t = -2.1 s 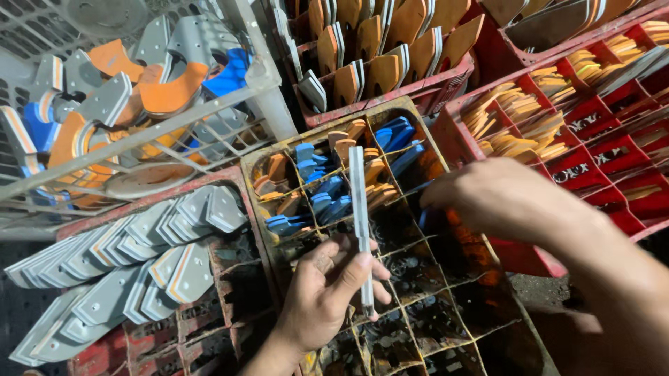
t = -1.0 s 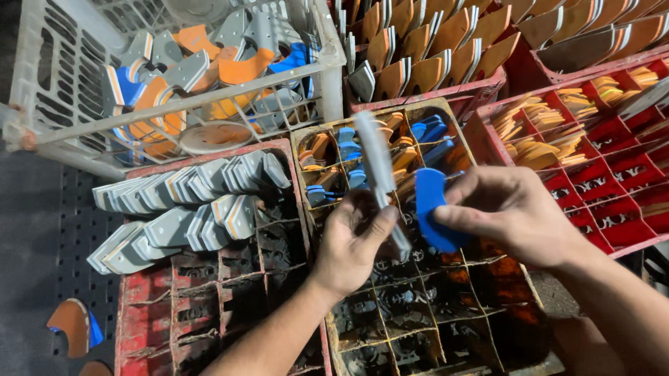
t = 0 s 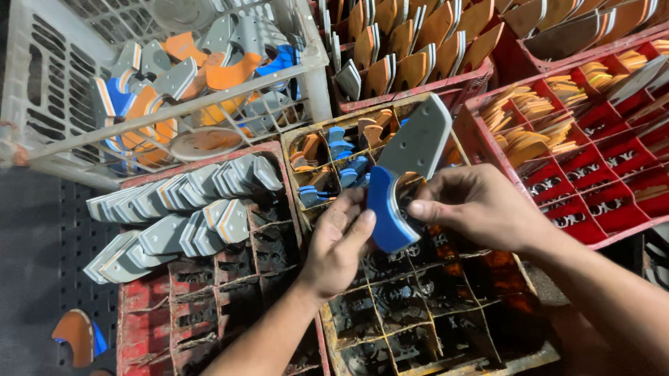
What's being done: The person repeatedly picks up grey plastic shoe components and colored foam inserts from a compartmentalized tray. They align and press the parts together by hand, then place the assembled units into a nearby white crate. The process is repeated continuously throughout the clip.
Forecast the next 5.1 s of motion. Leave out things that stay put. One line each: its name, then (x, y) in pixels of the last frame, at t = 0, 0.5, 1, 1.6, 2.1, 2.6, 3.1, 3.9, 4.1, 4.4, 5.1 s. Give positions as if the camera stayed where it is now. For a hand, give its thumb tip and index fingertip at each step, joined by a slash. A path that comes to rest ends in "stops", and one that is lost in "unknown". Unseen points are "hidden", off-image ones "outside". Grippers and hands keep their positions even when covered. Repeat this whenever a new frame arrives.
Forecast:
grey layered shoe component: (410, 162) (426, 185) (412, 183) (414, 181) (410, 182) (409, 184) (417, 185) (462, 203) (478, 220) (436, 179) (437, 196)
blue curved foam insert: (386, 212) (405, 210) (401, 222) (399, 220) (399, 221) (398, 221) (401, 223) (416, 254) (422, 274) (409, 231) (416, 256)
left hand: (373, 214)/(382, 197) (403, 238)/(417, 231) (404, 235)/(417, 223) (402, 233)/(415, 227) (398, 229)/(411, 232) (402, 227)/(414, 233) (404, 231)/(412, 231) (406, 265)/(434, 260) (411, 277)/(432, 259) (409, 246)/(413, 223) (429, 269)/(421, 282)
right hand: (413, 213)/(415, 205) (409, 216)/(403, 213) (403, 208)/(396, 200) (408, 208)/(401, 194) (401, 209)/(398, 198) (400, 210)/(396, 200) (410, 214)/(400, 205) (437, 234)/(414, 209) (460, 268)/(425, 234) (431, 228)/(397, 184) (404, 226)/(391, 223)

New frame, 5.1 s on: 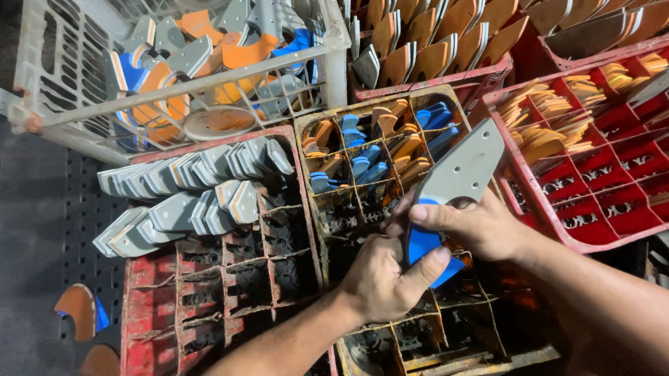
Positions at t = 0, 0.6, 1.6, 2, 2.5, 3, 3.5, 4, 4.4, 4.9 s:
grey layered shoe component: (452, 186) (468, 191) (429, 205) (364, 172) (387, 175) (389, 175) (379, 182) (374, 174) (377, 173) (388, 172)
blue curved foam insert: (426, 245) (422, 247) (414, 215) (379, 212) (389, 215) (390, 216) (386, 235) (382, 223) (383, 214) (393, 217)
blue curved foam insert: hidden hidden hidden hidden hidden (440, 139) (441, 165) (438, 172) (424, 210) (419, 208)
left hand: (440, 258)/(430, 271) (424, 260)/(439, 245) (422, 234)/(435, 213) (382, 195)/(390, 175) (398, 201)/(405, 183) (400, 202)/(408, 183) (398, 205)/(411, 186) (389, 200)/(398, 190) (390, 199)/(402, 205) (396, 202)/(404, 208)
right hand: (416, 214)/(402, 212) (433, 235)/(406, 211) (419, 220)/(406, 178) (476, 148)/(455, 138) (460, 169)/(453, 162) (457, 162)/(433, 151) (463, 137)/(459, 131) (444, 175)/(439, 139) (418, 201)/(415, 178) (420, 200)/(411, 175)

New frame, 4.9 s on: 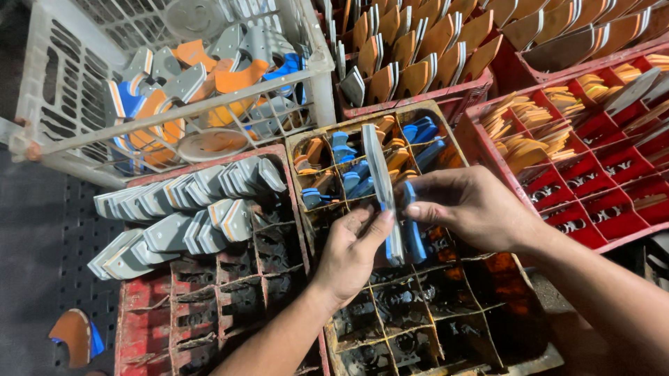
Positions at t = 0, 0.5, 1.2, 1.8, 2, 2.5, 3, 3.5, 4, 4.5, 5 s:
grey layered shoe component: (380, 188) (385, 189) (386, 191) (384, 192) (383, 190) (393, 197) (409, 181) (404, 167) (402, 169) (396, 174) (391, 168)
blue curved foam insert: (387, 232) (389, 235) (390, 233) (390, 234) (389, 231) (395, 245) (392, 231) hidden hidden hidden hidden
blue curved foam insert: (412, 221) (403, 223) (402, 227) (401, 229) (400, 228) (409, 246) (412, 227) (411, 223) (414, 225) (404, 227) (402, 224)
left hand: (389, 216)/(398, 222) (392, 217)/(406, 212) (401, 226)/(408, 222) (398, 229)/(407, 218) (398, 227)/(404, 220) (405, 245)/(418, 218) (416, 245)/(413, 234) (409, 236)/(411, 216) (415, 238)/(420, 230) (434, 260)/(403, 236) (429, 251)/(394, 233)
right hand: (412, 214)/(403, 189) (403, 211)/(401, 189) (401, 211)/(398, 192) (400, 217)/(397, 200) (396, 215)/(391, 200) (415, 226)/(398, 207) (422, 209)/(413, 192) (435, 200)/(434, 185) (436, 203)/(448, 187) (422, 201)/(432, 194) (423, 200)/(424, 189)

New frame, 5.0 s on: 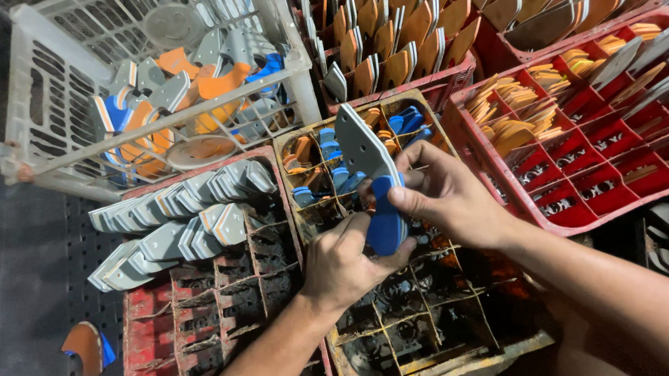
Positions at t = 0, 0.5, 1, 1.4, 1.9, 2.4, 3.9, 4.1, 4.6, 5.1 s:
grey layered shoe component: (370, 162) (378, 165) (374, 175) (363, 65) (154, 80) stops
blue curved foam insert: (385, 217) (392, 211) (393, 221) (388, 136) (129, 72) stops
grey shoe component with orange stripe: (229, 226) (229, 226) (229, 226) (229, 226) (219, 225) (201, 241) (368, 187) (373, 189) (346, 194) (352, 196)
blue curved foam insert: hidden hidden hidden hidden hidden hidden (410, 143) (408, 146) (387, 195) (394, 213)
left hand: (410, 242)/(376, 227) (393, 237)/(380, 235) (399, 247)/(383, 259) (383, 243)/(368, 250) (398, 234)/(374, 239) (394, 231)/(382, 228) (369, 212)/(373, 200) (371, 212)/(375, 199) (355, 209)/(371, 192) (367, 216)/(372, 201)
right hand: (396, 192)/(399, 180) (403, 196)/(386, 186) (391, 192)/(369, 176) (384, 80)/(396, 103) (230, 262)/(230, 218) (252, 290)/(209, 263) (427, 152)/(426, 153) (419, 149)/(421, 143) (406, 175)/(399, 157) (397, 207)/(388, 179)

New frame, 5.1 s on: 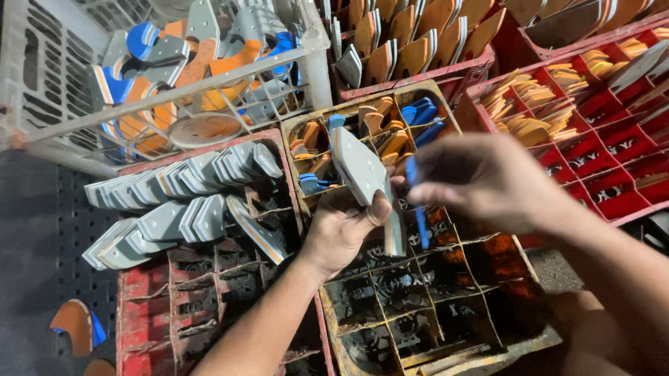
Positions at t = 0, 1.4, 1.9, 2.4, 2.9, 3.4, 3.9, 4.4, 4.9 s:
grey shoe component with orange stripe: (370, 185) (375, 165) (376, 164) (380, 177) (391, 151) (400, 157) (408, 143) (402, 143) (399, 139)
blue curved foam insert: (417, 204) (397, 211) (398, 211) (404, 225) (410, 208) (407, 224) (404, 196) (405, 200) (408, 195)
left hand: (388, 205)/(392, 191) (395, 213)/(404, 190) (397, 213)/(405, 184) (399, 225)/(414, 193) (410, 224)/(416, 231) (404, 241)/(414, 250) (421, 239)/(411, 211) (423, 244)/(407, 218) (418, 232)/(385, 216)
right hand: (422, 197)/(412, 169) (397, 192)/(390, 172) (396, 194)/(393, 173) (410, 202)/(392, 188) (415, 189)/(413, 182) (436, 200)/(431, 192) (422, 178)/(426, 170) (431, 174)/(424, 167) (420, 178)/(413, 168)

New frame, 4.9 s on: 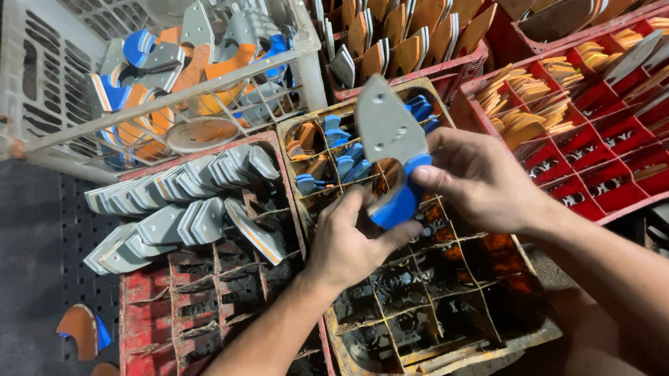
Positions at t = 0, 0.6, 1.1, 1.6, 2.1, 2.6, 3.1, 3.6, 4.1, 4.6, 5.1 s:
grey shoe component with orange stripe: (392, 141) (386, 155) (448, 67) (364, 168) (370, 169) (377, 191) (427, 185) (512, 193) (472, 200) (484, 189) (461, 189)
blue curved foam insert: (402, 196) (397, 204) (443, 138) (380, 211) (384, 215) (390, 231) (413, 253) (470, 265) (439, 273) (453, 263) (444, 264)
blue curved foam insert: (431, 125) (431, 125) (427, 129) (424, 131) (422, 133) (415, 170) (379, 200) (401, 221) (415, 233) (437, 225) (426, 230)
left hand: (414, 233)/(381, 218) (405, 230)/(386, 240) (382, 208)/(376, 188) (377, 194)/(384, 183) (377, 194)/(387, 192) (382, 218)/(391, 206) (417, 223)/(390, 214) (417, 239)/(398, 197) (426, 251)/(411, 216) (442, 256)/(422, 206) (432, 261)/(419, 212)
right hand: (414, 180)/(408, 170) (402, 182)/(386, 170) (459, 106)/(430, 93) (431, 128)/(430, 115) (431, 142)/(433, 131) (448, 165)/(452, 155) (411, 211)/(402, 203) (468, 225)/(449, 185) (431, 231)/(420, 202) (444, 223)/(432, 200) (435, 226)/(425, 214)

